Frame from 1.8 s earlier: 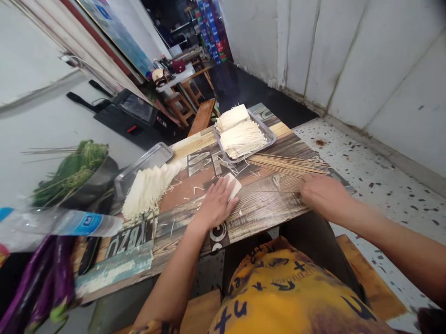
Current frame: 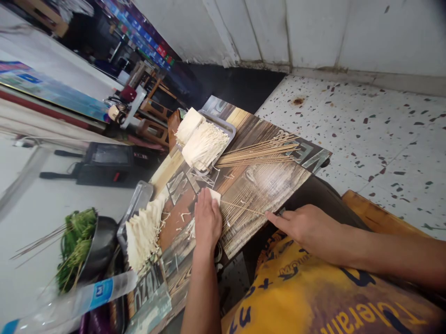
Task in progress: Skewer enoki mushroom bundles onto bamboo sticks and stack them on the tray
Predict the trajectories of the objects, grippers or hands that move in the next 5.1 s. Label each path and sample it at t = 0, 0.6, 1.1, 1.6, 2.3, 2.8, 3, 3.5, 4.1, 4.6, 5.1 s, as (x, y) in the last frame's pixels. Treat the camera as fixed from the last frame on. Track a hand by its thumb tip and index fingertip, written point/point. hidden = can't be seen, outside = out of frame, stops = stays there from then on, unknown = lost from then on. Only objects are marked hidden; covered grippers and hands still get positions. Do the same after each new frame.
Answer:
enoki mushroom bundle: (212, 200) (211, 200) (212, 200) (212, 200) (212, 200) (211, 199) (209, 201) (203, 205) stops
bamboo skewer: (244, 208) (242, 208) (241, 207) (243, 206) (242, 207) (240, 207) (240, 208) (238, 208) (239, 210) (235, 210) (233, 205)
left hand: (214, 200)/(209, 188) (214, 200)/(209, 188) (214, 200)/(209, 187) (214, 200)/(210, 188) (215, 199)/(210, 188) (212, 200)/(205, 188) (218, 210)/(209, 193) (225, 211)/(216, 194) stops
right hand: (296, 227)/(267, 214) (287, 229)/(264, 214) (290, 226)/(264, 213) (289, 225)/(264, 213) (288, 224)/(264, 213) (284, 227)/(259, 214) (286, 227)/(259, 213) (280, 230)/(257, 217) (282, 231)/(257, 216) (270, 231)/(251, 217) (266, 220)/(247, 208)

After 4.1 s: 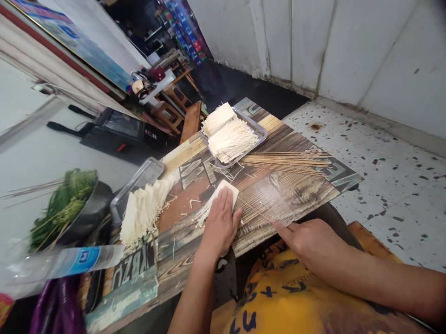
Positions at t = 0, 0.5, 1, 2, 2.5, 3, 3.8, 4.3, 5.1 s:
bamboo skewer: (256, 211) (252, 210) (251, 204) (250, 208) (247, 207) (247, 206) (248, 206) (248, 207) (243, 202)
right hand: (298, 242)/(273, 221) (286, 239)/(267, 220) (283, 227)/(264, 210) (278, 231)/(263, 214) (271, 228)/(260, 216) (267, 222)/(254, 208) (274, 225)/(259, 212) (276, 225)/(257, 213) (260, 214)/(250, 206)

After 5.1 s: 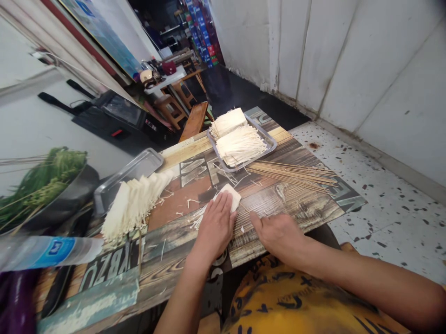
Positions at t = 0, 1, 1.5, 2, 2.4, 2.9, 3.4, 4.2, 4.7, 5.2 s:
enoki mushroom bundle: (226, 199) (215, 207) (218, 209) stops
bamboo skewer: (245, 209) (220, 231) (227, 234) (233, 238) (236, 241) (238, 240) (237, 242) (234, 241) (232, 241) (229, 241)
left hand: (235, 212)/(233, 196) (193, 245)/(181, 224) (220, 257)/(215, 232) (224, 259)/(219, 232) (199, 253)/(191, 227) (210, 248)/(208, 226) stops
right hand: (263, 224)/(253, 215) (245, 242)/(231, 234) (254, 248)/(236, 236) (270, 259)/(246, 245) (280, 264)/(250, 247) (284, 263)/(253, 248) (280, 263)/(251, 248) unknown

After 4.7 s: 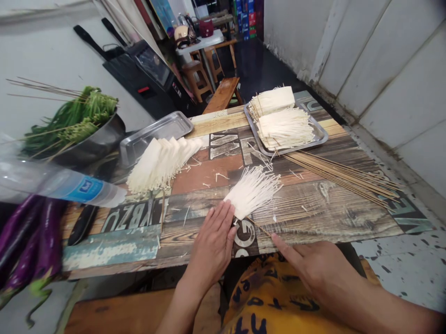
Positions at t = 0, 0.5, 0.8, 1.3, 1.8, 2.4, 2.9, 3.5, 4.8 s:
enoki mushroom bundle: (251, 192) (251, 191) (251, 192) (251, 191) (250, 191) (247, 190) (244, 209) (262, 200) (261, 201)
bamboo skewer: (259, 227) (257, 227) (256, 226) (254, 224) (251, 222) (250, 220) (280, 210) (280, 212) (283, 225)
left hand: (233, 229)/(238, 206) (233, 229)/(237, 207) (233, 228)/(237, 207) (233, 228)/(238, 207) (232, 227)/(236, 207) (221, 222)/(215, 196) (203, 225)/(190, 200) (269, 215)/(263, 193) (263, 213)/(263, 195)
right hand: (305, 260)/(275, 238) (295, 257)/(270, 236) (293, 256)/(269, 235) (288, 254)/(265, 232) (279, 245)/(258, 228) (273, 229)/(261, 220) (296, 222)/(284, 219) (302, 238)/(285, 217) (303, 250)/(284, 236)

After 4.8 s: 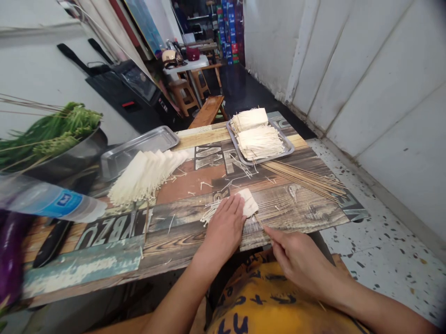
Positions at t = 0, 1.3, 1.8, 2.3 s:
enoki mushroom bundle: (242, 204) (240, 204) (246, 187) (223, 186)
bamboo skewer: (259, 223) (254, 211) (270, 196) (257, 189)
left hand: (244, 215)/(243, 199) (245, 214)/(245, 200) (205, 223)/(198, 202) (202, 203)/(189, 180)
right hand: (274, 241)/(261, 232) (266, 227)/(257, 215) (278, 204)/(259, 198) (276, 198)/(258, 196)

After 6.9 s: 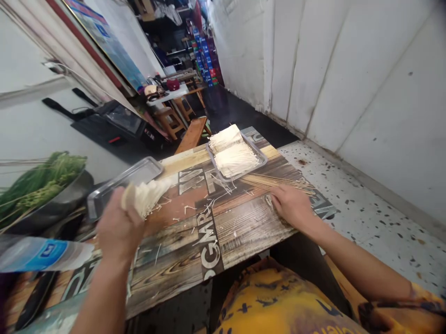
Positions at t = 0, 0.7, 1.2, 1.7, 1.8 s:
enoki mushroom bundle: (134, 199) (211, 216) (214, 219) (217, 213) (218, 213)
left hand: (136, 203)/(129, 186) (216, 230)/(211, 208) (217, 233)/(211, 207) (228, 223)/(219, 202) (228, 223)/(220, 202)
right hand: (272, 197)/(272, 197) (281, 176)/(280, 178) (275, 178)/(277, 180) stops

